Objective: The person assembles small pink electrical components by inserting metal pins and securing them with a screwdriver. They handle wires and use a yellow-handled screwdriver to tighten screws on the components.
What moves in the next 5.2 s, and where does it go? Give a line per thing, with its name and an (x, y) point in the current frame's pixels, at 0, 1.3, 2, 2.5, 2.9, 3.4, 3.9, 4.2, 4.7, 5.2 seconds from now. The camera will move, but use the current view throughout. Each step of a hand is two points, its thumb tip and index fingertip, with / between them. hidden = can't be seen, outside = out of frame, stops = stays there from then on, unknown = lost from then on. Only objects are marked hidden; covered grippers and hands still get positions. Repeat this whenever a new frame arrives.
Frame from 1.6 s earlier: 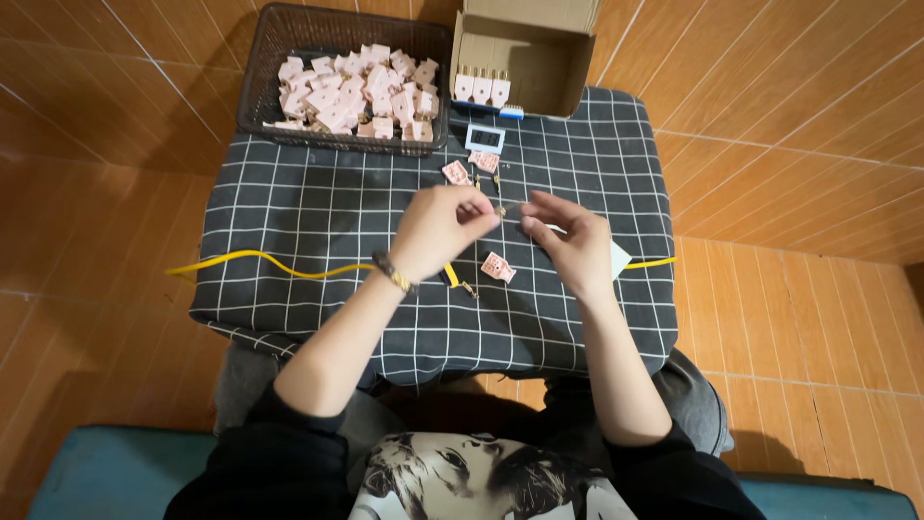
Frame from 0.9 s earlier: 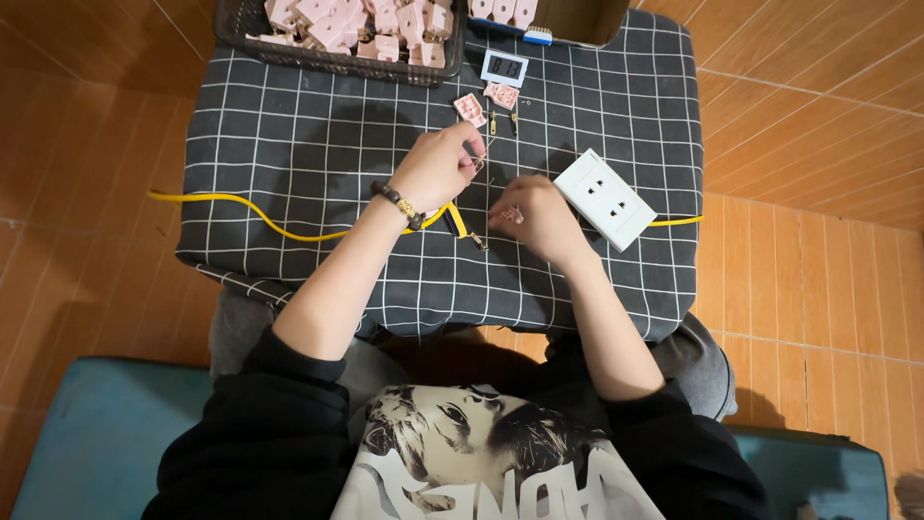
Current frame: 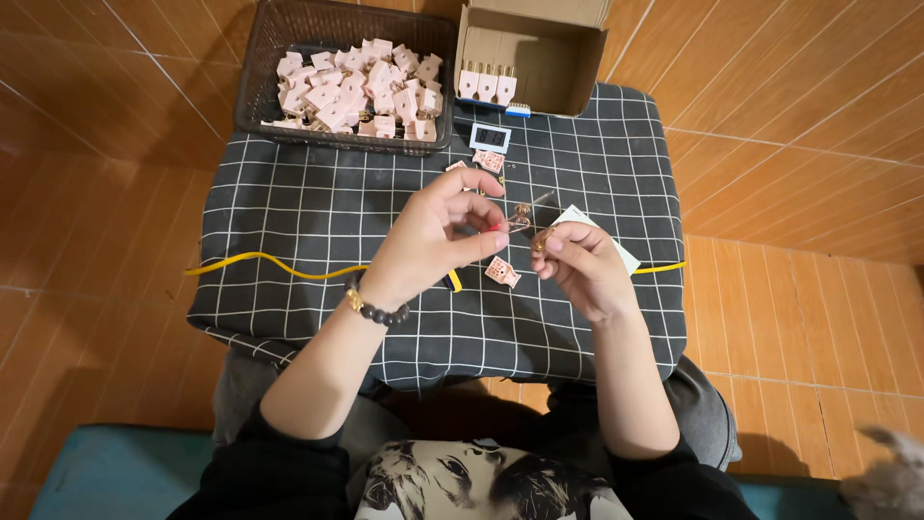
yellow cable with red and white wires: (321, 276) (322, 289) (319, 278) (322, 282) (321, 283) (317, 287) (320, 293) (324, 293) (321, 286) (318, 297)
brass plug pin: (540, 244) (561, 260) (560, 257) (563, 254) (564, 252) (569, 260) hidden hidden hidden hidden
brass plug pin: (525, 214) (542, 259) (541, 250) (548, 250) (542, 258) (519, 210) (538, 239) (551, 254) (557, 276) (537, 245)
left hand: (504, 241)/(502, 191) (521, 265)/(519, 258) (520, 263)/(528, 234) (515, 269)/(536, 222) (526, 269)/(533, 231) (516, 258)/(505, 229) (526, 285)/(525, 233) (527, 301)/(532, 245) (531, 306)/(545, 261) (522, 294)/(525, 236)
right hand: (550, 240)/(543, 246) (537, 285)/(543, 275) (549, 264)/(555, 264) (530, 266)/(549, 263) (545, 265)/(564, 274) (569, 256)/(579, 262) (553, 311)/(553, 286) (558, 304)/(544, 292) (551, 303)/(552, 326) (584, 282)/(594, 265)

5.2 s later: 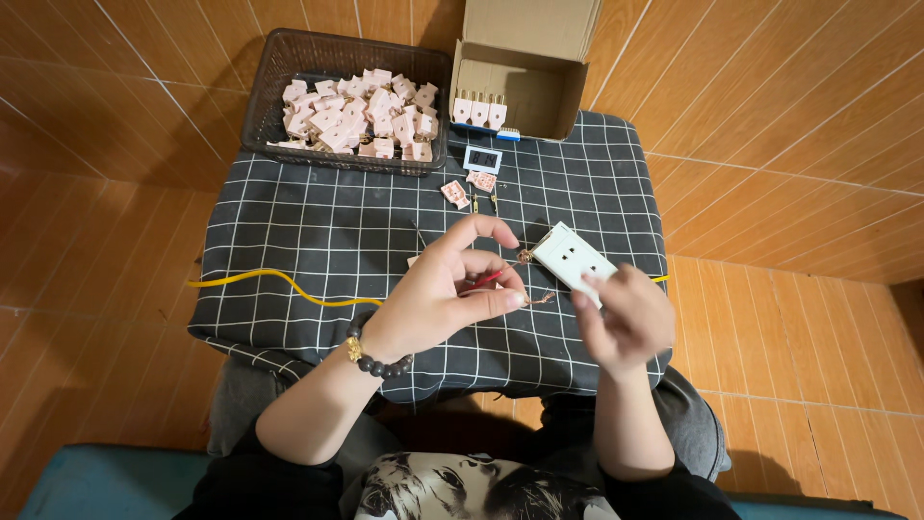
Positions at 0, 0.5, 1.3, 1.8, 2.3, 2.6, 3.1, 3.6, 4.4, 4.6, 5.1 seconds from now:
brass plug pin: hidden hidden hidden hidden (545, 306) (546, 301) (548, 293) (550, 285) hidden hidden hidden
brass plug pin: (527, 254) (536, 266) (542, 273) (533, 261) (531, 261) (523, 243) (531, 255) (517, 239) (507, 228) stops
left hand: (514, 300)/(516, 246) (518, 310)/(522, 253) (529, 321)/(537, 268) (517, 299)/(521, 255) (521, 296)/(526, 246) (523, 300)/(522, 223) (525, 305)/(530, 230) (511, 277)/(512, 214) (514, 275)/(504, 208) (512, 275)/(502, 210) (508, 270)/(498, 206)
right hand: (572, 291)/(581, 275) (548, 305)/(545, 301) (556, 308)/(552, 321) (545, 300)/(538, 298) (556, 302)/(538, 313) (539, 309)/(555, 289) (550, 306)/(548, 301) (571, 253)/(527, 238) (550, 242)/(525, 233) (544, 238)/(519, 226) (530, 249)/(520, 224)

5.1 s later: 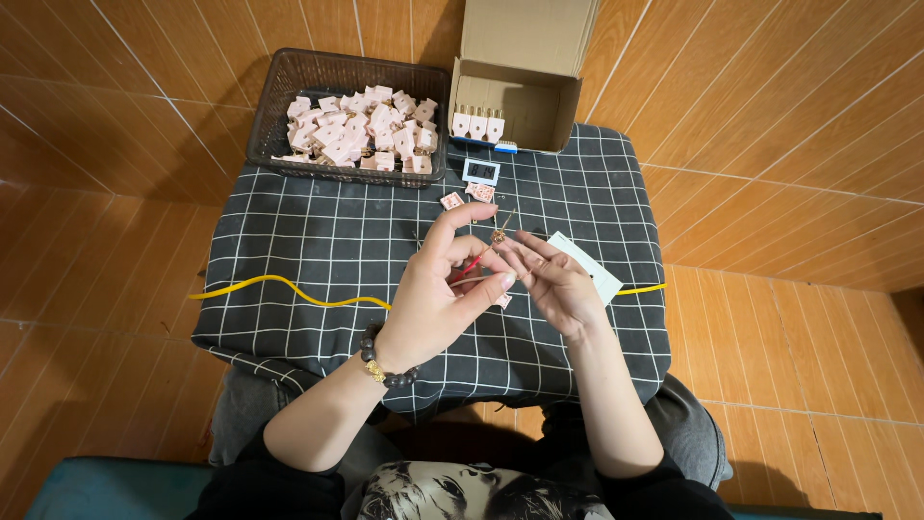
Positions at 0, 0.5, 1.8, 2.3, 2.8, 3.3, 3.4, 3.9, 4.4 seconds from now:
brass plug pin: hidden hidden (553, 282) (551, 292) (551, 292) (549, 294) (548, 294) (544, 296) (548, 309)
brass plug pin: (500, 234) (500, 234) (520, 263) (521, 260) (521, 260) (521, 259) (521, 259) (523, 259) (532, 267)
left hand: (506, 277)/(495, 215) (507, 276)/(498, 215) (525, 303)/(516, 244) (526, 306)/(518, 246) (525, 308)/(519, 248) (523, 306)/(523, 249) (520, 305)/(523, 250) (520, 306)/(525, 251) (525, 308)/(534, 254)
right hand: (528, 258)/(518, 234) (526, 272)/(510, 258) (554, 294)/(566, 279) (542, 302)/(551, 306) (550, 306)/(559, 304) (555, 300)/(562, 295) (555, 297)/(559, 293) (548, 297)/(560, 291) (554, 306)/(563, 299)

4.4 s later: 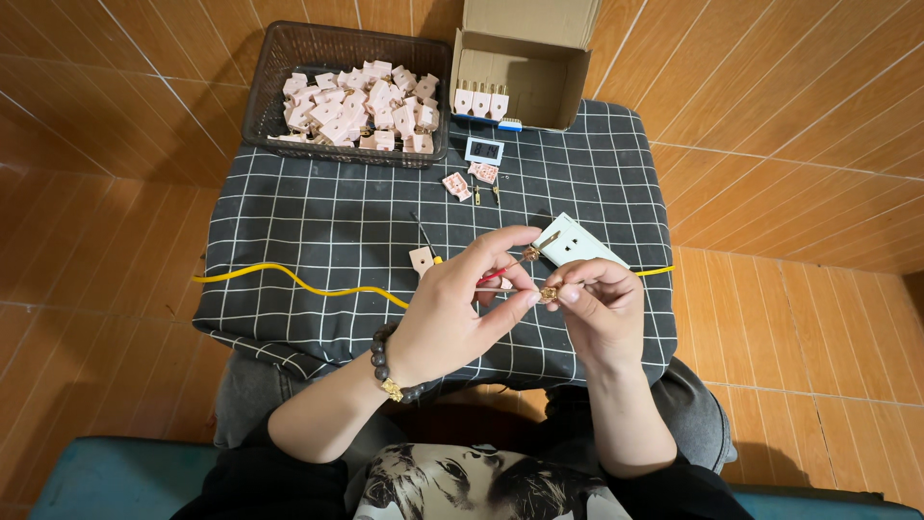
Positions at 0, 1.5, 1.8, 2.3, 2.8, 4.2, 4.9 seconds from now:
brass plug pin: (536, 250) (498, 256) (483, 262) (487, 282) (486, 289) (505, 302) (486, 284)
left hand: (528, 293)/(537, 237) (532, 292)/(533, 247) (527, 281)/(503, 292) (534, 290)/(500, 306) (534, 283)/(497, 306) (503, 279)/(506, 312) (525, 287)/(496, 295)
right hand: (559, 290)/(567, 283) (556, 293)/(558, 276) (554, 290)/(561, 275) (552, 294)/(553, 277) (544, 294)/(543, 284) (533, 291)/(562, 297) (538, 294)/(563, 294)

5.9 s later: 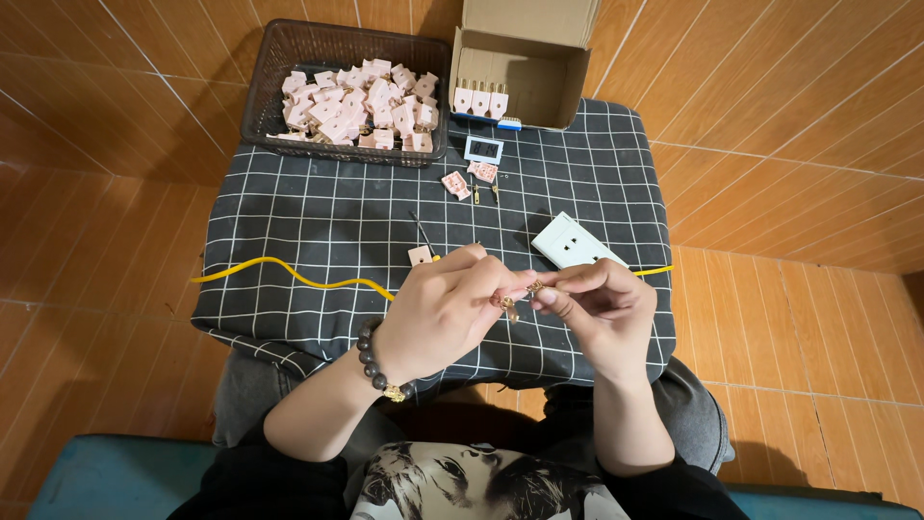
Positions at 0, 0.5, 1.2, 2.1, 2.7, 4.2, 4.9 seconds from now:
brass plug pin: (539, 287) (541, 303) (545, 273) (536, 273) (520, 235) (553, 265) (558, 271)
brass plug pin: (508, 306) (490, 304) (517, 227) (517, 234) (479, 192) (494, 238) (518, 248)
pink plug housing half: hidden hidden (504, 280) (500, 275) (498, 273) (545, 264) (544, 267)
left hand: (520, 285)/(497, 301) (520, 295)/(489, 315) (518, 256)/(529, 253) (530, 277)/(529, 261) (496, 261)/(499, 225) (527, 278)/(520, 268) (529, 282)/(523, 271)
right hand: (536, 293)/(557, 291) (540, 308)/(558, 300) (562, 258)/(547, 265) (550, 250)/(538, 251) (489, 285)/(498, 264) (544, 284)/(559, 256) (543, 278)/(556, 260)

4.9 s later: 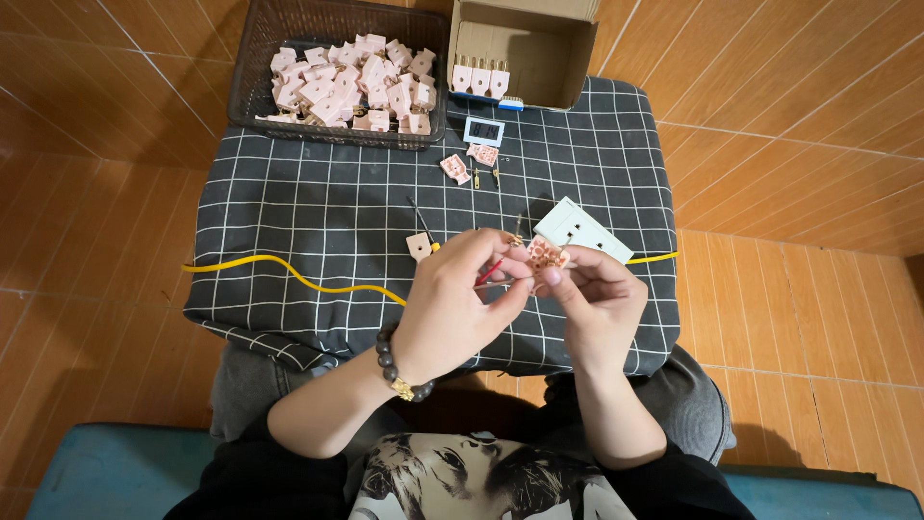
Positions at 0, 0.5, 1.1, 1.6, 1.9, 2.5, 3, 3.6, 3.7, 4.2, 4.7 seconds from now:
yellow cable with red and white wires: (321, 289) (322, 288) (327, 281) (321, 299) (325, 304) (322, 310) (328, 309) (308, 300) (309, 300) (298, 288) (360, 314)
brass plug pin: (559, 260) (592, 239) (588, 240) (541, 267) (532, 267) (526, 273) (523, 279) (522, 277) (520, 277) stops
brass plug pin: (517, 237) (572, 229) (591, 231) (556, 243) (528, 253) (509, 274) (511, 292) (511, 290) (512, 293) (511, 284) (510, 283)
pink plug housing half: (544, 257) (567, 242) (566, 245) (530, 282) (518, 285) (517, 296) stops
left hand: (528, 273)/(521, 262) (517, 273)/(530, 260) (522, 273)/(524, 259) (527, 266)/(545, 253) (521, 256)/(529, 243) (511, 255)/(516, 248) (515, 273)/(516, 275) (494, 275)/(500, 295) (494, 271)/(509, 291) (480, 258)/(495, 280) (494, 266)/(491, 288)
right hand: (543, 268)/(557, 249) (582, 248)/(583, 243) (579, 248)/(587, 238) (524, 275)/(535, 257) (521, 279)/(527, 260) (523, 288)/(521, 277) (522, 297)/(517, 281) (517, 295)/(512, 280) (520, 295)/(515, 281) (522, 287)/(519, 277) (515, 289)/(512, 276)

